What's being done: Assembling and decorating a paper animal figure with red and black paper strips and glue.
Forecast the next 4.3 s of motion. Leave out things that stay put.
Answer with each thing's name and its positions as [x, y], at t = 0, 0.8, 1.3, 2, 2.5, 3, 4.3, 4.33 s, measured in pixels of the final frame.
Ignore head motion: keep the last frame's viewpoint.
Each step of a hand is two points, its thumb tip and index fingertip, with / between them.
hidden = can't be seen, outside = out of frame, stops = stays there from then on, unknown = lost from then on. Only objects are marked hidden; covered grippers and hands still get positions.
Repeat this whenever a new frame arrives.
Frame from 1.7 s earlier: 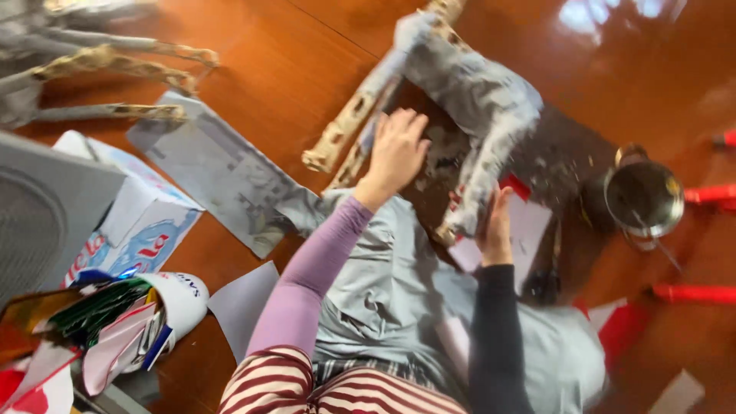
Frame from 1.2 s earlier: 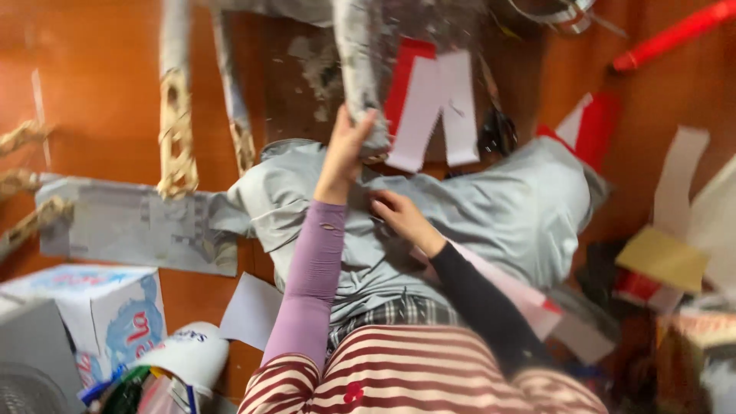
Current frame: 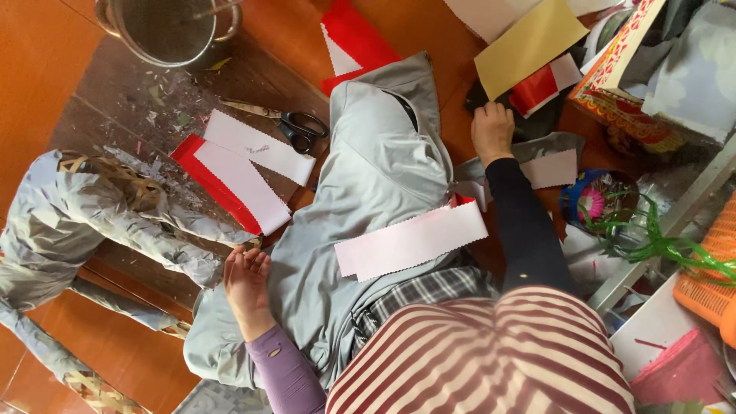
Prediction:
paper-covered bamboo animal figure: [57, 219] [45, 233] [41, 236] [23, 235] stops
black paper sheet: [477, 101] [468, 106] [486, 104] [380, 132] [287, 191] [306, 191] [293, 188] [295, 187]
black paper sheet: hidden hidden hidden hidden hidden [335, 135] [434, 76] [434, 76]
left hand: [235, 255]/[241, 247] [244, 252]/[249, 245] [246, 251]/[250, 244] [297, 236]/[308, 227] [288, 219]/[289, 204] [271, 210]/[286, 201] [273, 210]/[273, 198] [277, 210]/[274, 200]
right hand: [476, 117]/[478, 112] [462, 119]/[472, 105] [486, 99]/[492, 99] [381, 179]/[380, 177] [326, 186]/[324, 161] [378, 127]/[381, 131] [303, 181]/[293, 174] [305, 181]/[295, 174]

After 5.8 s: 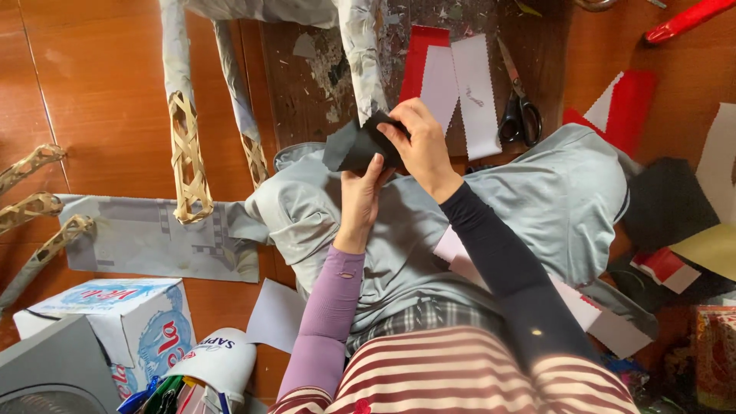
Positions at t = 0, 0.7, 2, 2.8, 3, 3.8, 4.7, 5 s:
paper-covered bamboo animal figure: [299, 12] [357, 48] [359, 66] [361, 68] [363, 67] [358, 64] outside outside
black paper sheet: [362, 144] [375, 143] [395, 153] [383, 155] [382, 155] [379, 159] stops
long red paper strip with white back: [563, 299] [563, 299] [563, 299] [563, 299] [563, 299] [563, 299] [507, 263] [570, 169]
left hand: [379, 158]/[373, 142] [371, 135]/[362, 121] [394, 134]/[379, 103] [389, 132]/[380, 106] [388, 130]/[380, 106] [392, 132]/[384, 114] [395, 137]/[387, 118] [396, 138]/[391, 116]
right hand: [382, 125]/[392, 118] [373, 107]/[377, 81] [405, 159]/[409, 160] [394, 148]/[400, 123] [390, 143]/[397, 125] [401, 142]/[385, 121] [488, 227]/[494, 219] [574, 58]/[577, 65]

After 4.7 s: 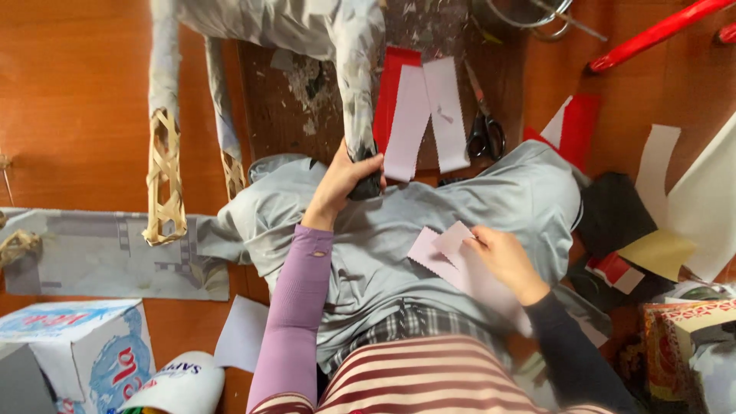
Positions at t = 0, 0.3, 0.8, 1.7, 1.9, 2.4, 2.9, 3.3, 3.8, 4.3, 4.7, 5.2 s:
paper-covered bamboo animal figure: [287, 23] outside outside [289, 0] [296, 41] [296, 41] [296, 41] [296, 41] [296, 41] [300, 38] [300, 39] [297, 47]
black paper sheet: [366, 182] [365, 176] [363, 168] [377, 181] [384, 215] stops
long red paper strip with white back: [489, 276] [544, 186] [584, 107] [495, 125] [479, 171] [481, 176] [495, 175] [496, 161] [497, 160] [502, 161] [500, 159] [486, 156]
left hand: [380, 156]/[372, 138] [381, 157]/[375, 136] [374, 151]/[367, 128] [387, 137]/[374, 113] [333, 143]/[337, 136] [342, 210]/[358, 202] [354, 187]/[357, 185] [348, 188]/[352, 188] [349, 184]/[343, 184] [361, 183]/[360, 171] [390, 182]/[382, 167] [393, 183]/[385, 165]
right hand: [468, 242]/[473, 234] [542, 87]/[544, 93] outside [419, 153]/[415, 131] [385, 187]/[379, 160] [376, 200]/[363, 174] [385, 216]/[370, 182] [409, 193]/[403, 202] [403, 191]/[404, 182] [402, 190]/[399, 182] [402, 189]/[399, 188] [415, 182]/[410, 177]

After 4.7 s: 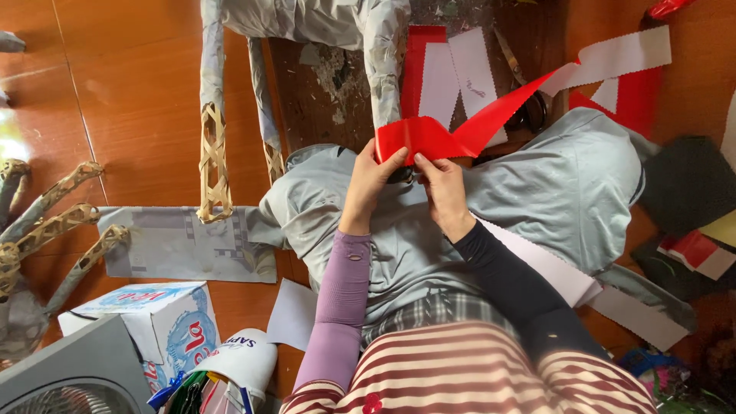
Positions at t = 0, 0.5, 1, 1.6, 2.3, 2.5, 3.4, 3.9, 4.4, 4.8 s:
paper-covered bamboo animal figure: [311, 17] [308, 25] [304, 25] [308, 24] [307, 17] [306, 18] [304, 17] [302, 24] [308, 24] [289, 12]
long red paper strip with white back: [506, 109] [492, 107] [494, 108] [488, 121] [370, 149] [324, 121] [462, 121] [445, 128] [391, 135] [294, 40]
left hand: [402, 149]/[397, 137] [404, 149]/[399, 134] [407, 152]/[400, 135] [376, 140]/[401, 136] [319, 141]/[276, 128] [294, 113]/[257, 77] [402, 148]/[392, 127] [403, 149]/[389, 125] [360, 139]/[314, 122] [358, 68]/[337, 45]
right hand: [418, 158]/[415, 157] [428, 148]/[424, 143] [420, 150]/[418, 136] [382, 130]/[378, 123] [383, 139]/[377, 123] [381, 148]/[399, 109] [415, 139]/[413, 144] [372, 128]/[372, 126] [370, 125]/[364, 106] [375, 143]/[401, 103]

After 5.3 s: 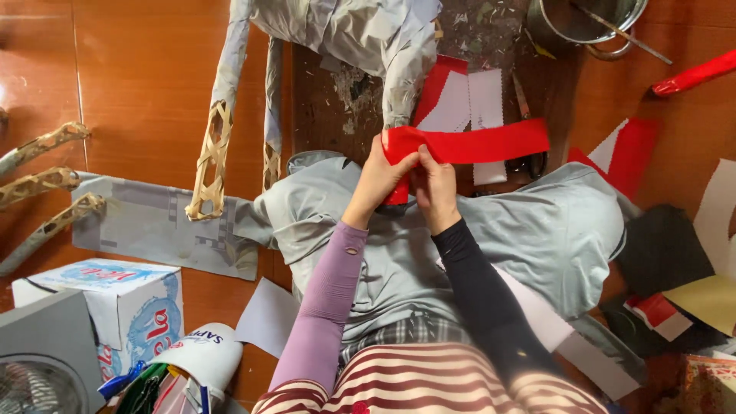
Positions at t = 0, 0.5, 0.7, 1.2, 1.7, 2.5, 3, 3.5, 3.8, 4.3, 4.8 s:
paper-covered bamboo animal figure: [339, 29] [338, 27] [342, 29] [344, 25] [321, 9] [332, 17] [342, 11] [343, 4] [343, 5] [338, 12] [336, 20]
long red paper strip with white back: [454, 145] [449, 134] [414, 152] [378, 139] [372, 49] [395, 135] [392, 119] [406, 85] [399, 115] stops
left hand: [412, 152]/[384, 129] [412, 159]/[390, 138] [412, 160]/[389, 130] [370, 128]/[314, 104] [415, 80]/[403, 50] [409, 139]/[371, 97] [415, 133]/[384, 80] [411, 132]/[418, 93] [415, 130]/[379, 81] [412, 132]/[378, 87] [417, 135]/[382, 89]
right hand: [425, 146]/[419, 148] [424, 151]/[418, 154] [396, 130]/[392, 127] [408, 127]/[394, 123] [425, 142]/[418, 130] [416, 116]/[408, 121] [405, 81]/[380, 86] [426, 73]/[427, 72] [430, 69]/[426, 72] [419, 69]/[452, 45] [418, 62]/[446, 47]

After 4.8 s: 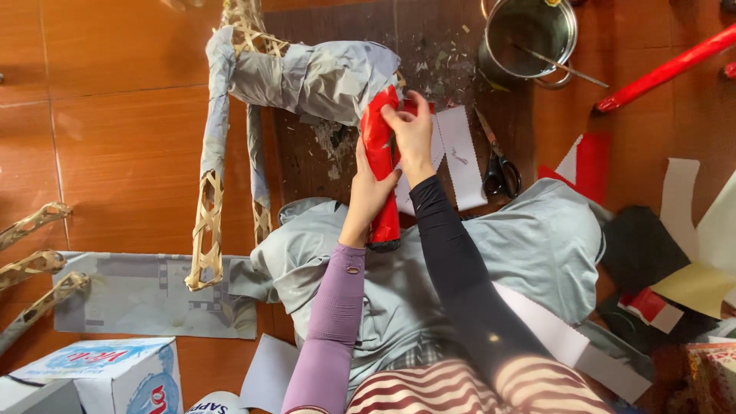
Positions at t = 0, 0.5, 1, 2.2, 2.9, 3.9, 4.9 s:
paper-covered bamboo animal figure: [308, 80] [294, 87] [301, 64] [374, 63] stops
black paper sheet: [638, 251] [638, 251] [638, 251] [645, 255] [411, 268] [326, 222] [314, 196]
long red paper strip with white back: [378, 155] [461, 98] stops
left hand: [396, 171]/[358, 134] [348, 171]/[308, 148] [184, 238]/[166, 224] [450, 319]/[445, 315] [375, 246]/[392, 228] [300, 233]/[316, 219] [323, 195]/[309, 186]
right hand: [387, 107]/[410, 90] [398, 121]/[407, 101] [359, 198]/[368, 160] [598, 238]/[605, 242] [438, 278]/[438, 274] [357, 209]/[351, 199] [329, 186]/[335, 186]

